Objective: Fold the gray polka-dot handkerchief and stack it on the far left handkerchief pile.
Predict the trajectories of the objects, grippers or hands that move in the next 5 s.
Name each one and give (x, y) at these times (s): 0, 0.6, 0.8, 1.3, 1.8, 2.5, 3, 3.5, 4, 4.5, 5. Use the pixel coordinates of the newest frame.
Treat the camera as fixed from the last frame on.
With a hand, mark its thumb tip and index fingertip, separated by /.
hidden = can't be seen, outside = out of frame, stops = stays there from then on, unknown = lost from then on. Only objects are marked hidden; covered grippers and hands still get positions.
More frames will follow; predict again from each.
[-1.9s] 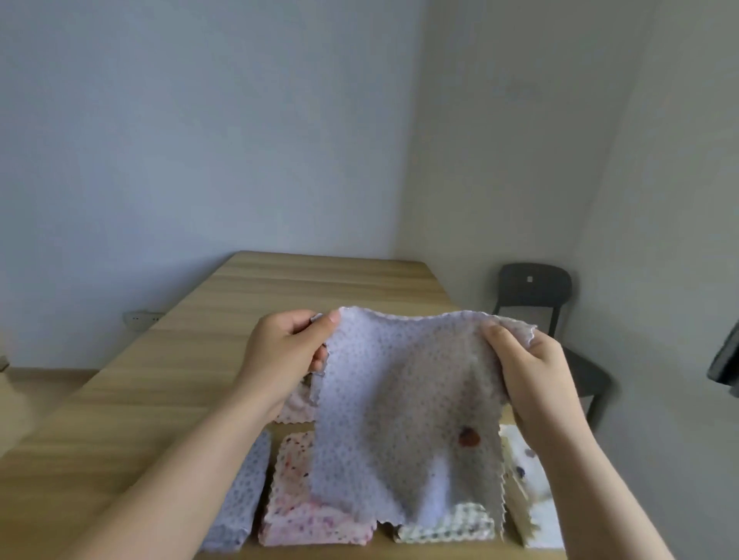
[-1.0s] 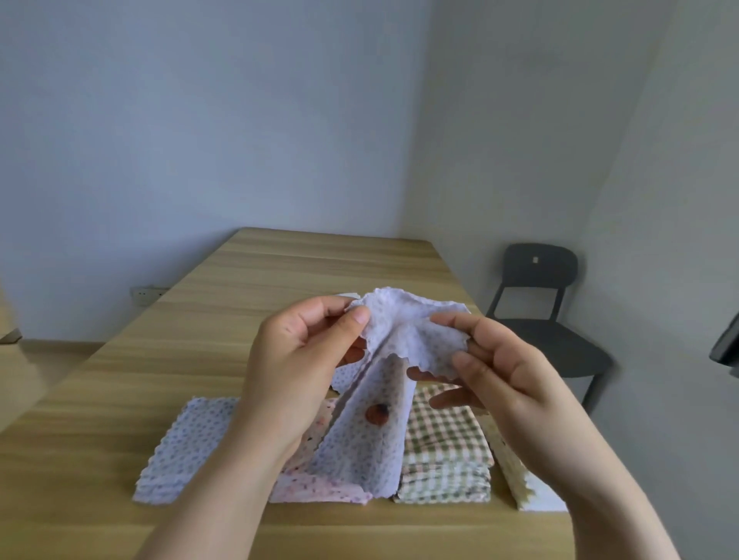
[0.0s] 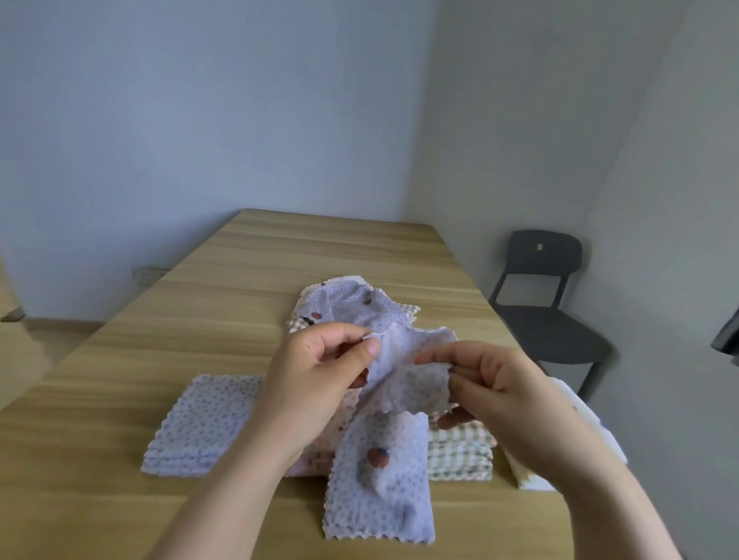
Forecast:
gray polka-dot handkerchief: (387, 433) (374, 415) (369, 417) (371, 420) (370, 392) (398, 410) (410, 422) (428, 408) (443, 402) (454, 402) (414, 395)
left hand: (375, 341)/(383, 339) (379, 330)/(389, 322) (382, 332)/(394, 323) (391, 330)/(405, 333) (334, 287)/(345, 302) (373, 293)/(391, 300) (399, 330)/(396, 324) (378, 407)/(371, 399) (379, 425)/(378, 426) (358, 426)/(358, 444) (300, 341)/(297, 385)
right hand: (449, 378)/(412, 364) (390, 340)/(445, 379) (393, 341)/(426, 369) (389, 344)/(434, 376) (442, 344)/(461, 367) (470, 338)/(471, 331) (436, 331)/(437, 339) (449, 315)/(444, 318) (464, 301)/(459, 304) (498, 302)/(491, 307) (526, 336)/(520, 345)

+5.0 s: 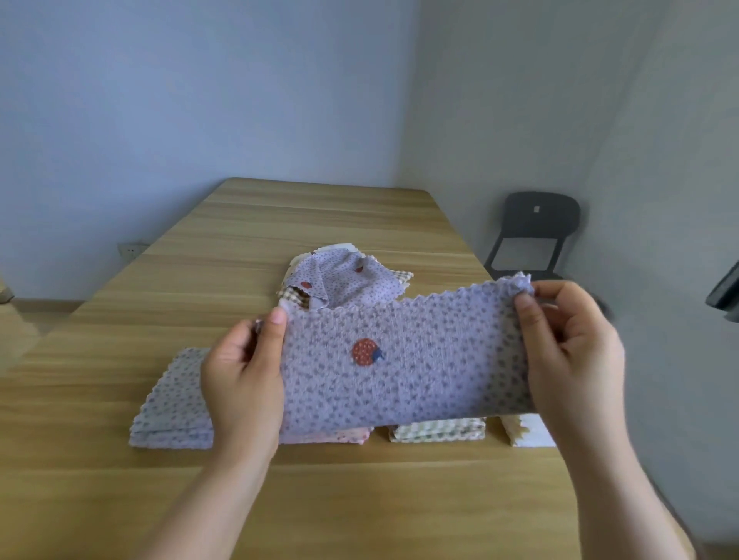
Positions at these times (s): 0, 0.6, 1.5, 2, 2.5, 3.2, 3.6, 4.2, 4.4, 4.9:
gray polka-dot handkerchief: (402, 360) (410, 354) (385, 367) (360, 349) (248, 355) (201, 385) (202, 376) stops
gray polka-dot handkerchief: (346, 281) (346, 281) (346, 281) (346, 281) (346, 281) (346, 281) (346, 281) (328, 267) (334, 263) (338, 250)
left hand: (281, 308)/(281, 354) (359, 278)/(344, 318) (373, 314)/(392, 333) (331, 303)/(332, 328) (200, 314)/(188, 350) (166, 355)/(164, 339) (196, 317)/(200, 306) (301, 287)/(305, 276) (304, 289)/(310, 281) (297, 246)/(301, 246)
right hand: (522, 295)/(516, 304) (473, 303)/(471, 317) (404, 319)/(387, 315) (410, 327)/(403, 324) (306, 314)/(307, 341) (251, 350)/(259, 353) (276, 324)/(282, 319) (330, 317)/(337, 316) (320, 318)/(333, 316) (374, 271)/(381, 283)

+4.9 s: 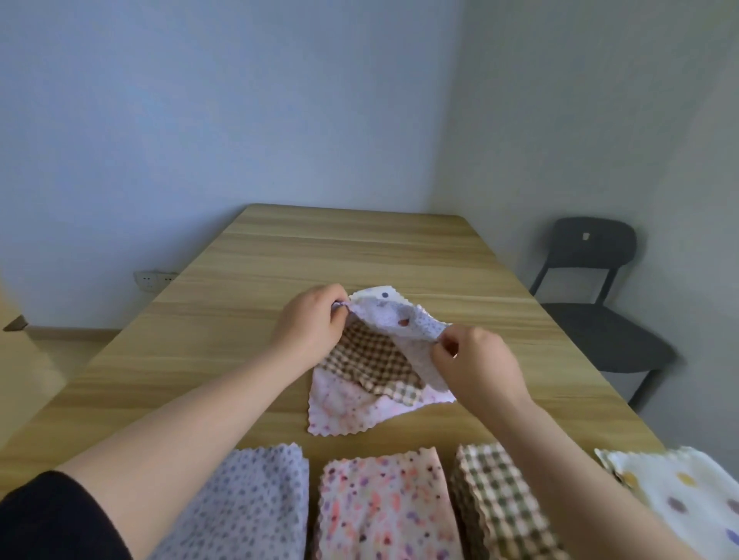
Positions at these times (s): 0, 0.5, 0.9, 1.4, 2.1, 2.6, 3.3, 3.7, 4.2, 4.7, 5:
gray polka-dot handkerchief: (406, 330) (481, 337) (555, 425) outside outside outside outside outside outside outside outside
left hand: (339, 305)/(344, 305) (384, 220)/(396, 230) (442, 165)/(421, 226) (409, 385)/(360, 462) (415, 453)/(423, 477) (438, 475)/(448, 488) outside/(509, 557) outside outside (436, 478)/(467, 519) (440, 506)/(457, 512)
right hand: (442, 343)/(453, 362) (681, 246)/(679, 288) outside outside/(706, 484) (616, 523)/(592, 497) outside outside outside outside outside outside

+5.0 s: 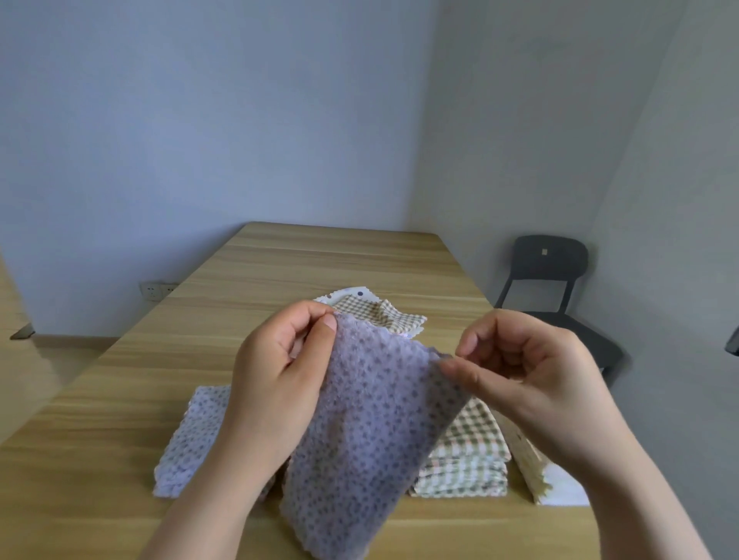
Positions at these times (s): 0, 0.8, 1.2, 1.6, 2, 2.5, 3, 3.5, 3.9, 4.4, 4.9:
gray polka-dot handkerchief: (367, 427) (409, 445) (421, 454) (436, 444) (455, 436) (446, 424) (454, 426) (418, 423) (421, 422) (409, 436) (404, 440)
left hand: (335, 319)/(347, 333) (421, 349)/(436, 344) (421, 377)/(415, 379) (411, 440)/(403, 442) (399, 463)/(387, 490) (344, 410)/(308, 463) (343, 424)/(350, 416) (296, 363)/(299, 385) (323, 346)/(315, 361) (401, 360)/(385, 397) (392, 386)/(376, 419)
right hand: (441, 370)/(465, 371) (442, 363)/(432, 343) (451, 357)/(450, 370) (463, 344)/(459, 353) (496, 330)/(493, 341) (537, 326)/(531, 338) (555, 340)/(549, 353) (533, 357)/(523, 372) (513, 369)/(506, 391) (436, 389)/(437, 403) (426, 403)/(424, 388)

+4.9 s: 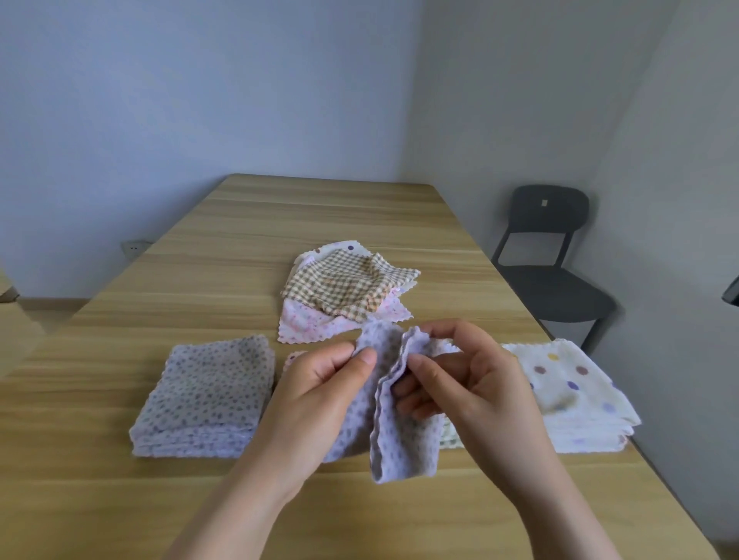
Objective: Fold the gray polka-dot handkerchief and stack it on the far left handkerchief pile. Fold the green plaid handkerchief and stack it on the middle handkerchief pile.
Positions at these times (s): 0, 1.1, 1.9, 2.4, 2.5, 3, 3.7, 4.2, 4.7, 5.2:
gray polka-dot handkerchief: (390, 398) (378, 430) (252, 383) (196, 364) (202, 369) (215, 375) stops
green plaid handkerchief: (349, 282) (349, 282) (349, 282) (349, 282) (349, 282) (349, 282) (349, 278) (354, 272) (377, 240) (409, 314)
left hand: (376, 341)/(360, 376) (363, 347)/(360, 384) (197, 330)/(229, 344) (158, 333)/(156, 364) (165, 341)/(159, 370) (169, 329)/(167, 316) (323, 303)/(325, 289) (326, 283)/(329, 289) (330, 182)/(326, 193) (359, 162)/(341, 188)
right hand: (414, 358)/(413, 342) (384, 355)/(401, 352) (308, 346)/(280, 375) (236, 333)/(251, 352) (239, 338)/(254, 345) (256, 342)/(274, 331) (360, 306)/(359, 301) (366, 290)/(370, 297) (432, 187)/(428, 203) (521, 195)/(509, 224)

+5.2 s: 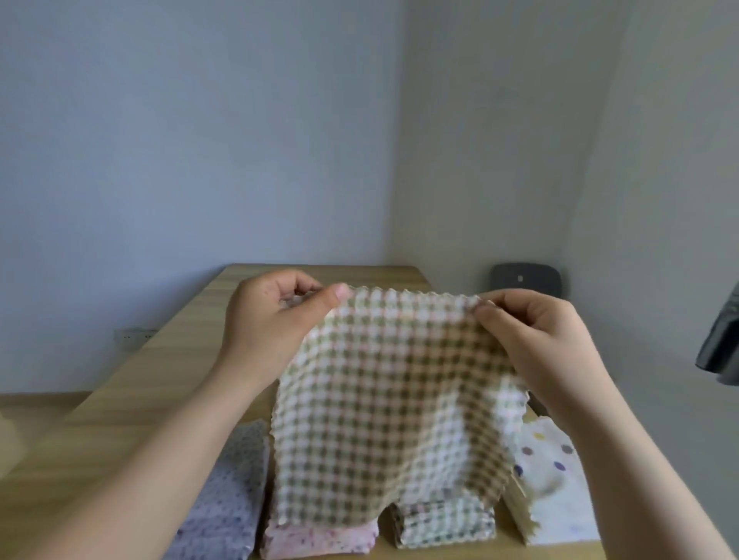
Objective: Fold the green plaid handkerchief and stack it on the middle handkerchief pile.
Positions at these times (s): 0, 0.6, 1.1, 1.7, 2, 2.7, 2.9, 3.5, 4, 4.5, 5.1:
green plaid handkerchief: (395, 404) (394, 487) (372, 492) (373, 513) (370, 514) (351, 506) (344, 485) (341, 489) (366, 486) (390, 494) (423, 489)
left hand: (346, 281)/(332, 301) (326, 378)/(332, 379) (340, 392)/(346, 393) (358, 425)/(371, 425) (355, 425)/(366, 420) (336, 401)/(343, 403) (313, 384)/(327, 392) (303, 377)/(314, 380) (357, 394)/(370, 393) (375, 433)/(363, 430) (375, 506)/(364, 489)
right hand: (475, 303)/(470, 324) (466, 398)/(457, 392) (425, 433)/(415, 429) (373, 430)/(380, 438) (364, 425)/(371, 432) (385, 421)/(418, 439) (401, 419)/(424, 437) (409, 427)/(410, 433) (400, 423)/(402, 382) (414, 388)/(412, 399) (438, 375)/(437, 386)

